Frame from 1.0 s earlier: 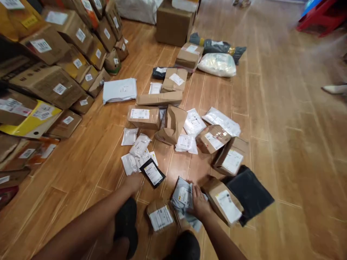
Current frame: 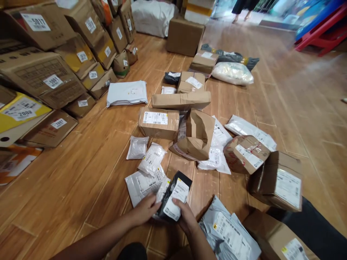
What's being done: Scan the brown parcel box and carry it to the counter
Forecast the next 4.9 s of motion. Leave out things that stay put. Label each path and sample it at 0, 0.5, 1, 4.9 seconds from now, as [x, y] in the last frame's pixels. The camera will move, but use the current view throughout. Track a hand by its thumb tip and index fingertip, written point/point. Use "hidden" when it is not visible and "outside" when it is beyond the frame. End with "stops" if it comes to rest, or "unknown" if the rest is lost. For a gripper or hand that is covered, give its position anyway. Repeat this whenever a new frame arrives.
black mailer with white label: [177, 197] [163, 197] [155, 207] [149, 195]
flat white mailer: [142, 187] [149, 194] [169, 215] [142, 179]
oblong white padded pouch: [152, 159] [152, 159] [152, 159] [165, 208]
left hand: [157, 195]/[158, 194] [151, 185]/[157, 192] [155, 208]/[158, 206] [153, 207]/[155, 193]
right hand: [174, 197]/[171, 193] [158, 201]/[165, 192] [181, 210]/[189, 192] [168, 203]/[167, 196]

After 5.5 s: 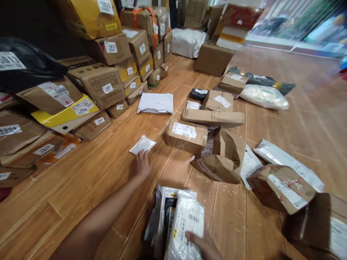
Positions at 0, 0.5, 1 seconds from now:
oblong white padded pouch: [186, 227] [189, 251] hidden
small square white pouch: [143, 146] [177, 211] [181, 227]
gray plastic mailer: [155, 217] [159, 193] [162, 193]
left hand: [155, 162]/[149, 151] [169, 201]/[170, 196] [172, 217]/[172, 203]
right hand: [188, 229]/[191, 209] [184, 230]/[186, 208] [196, 226]/[188, 210]

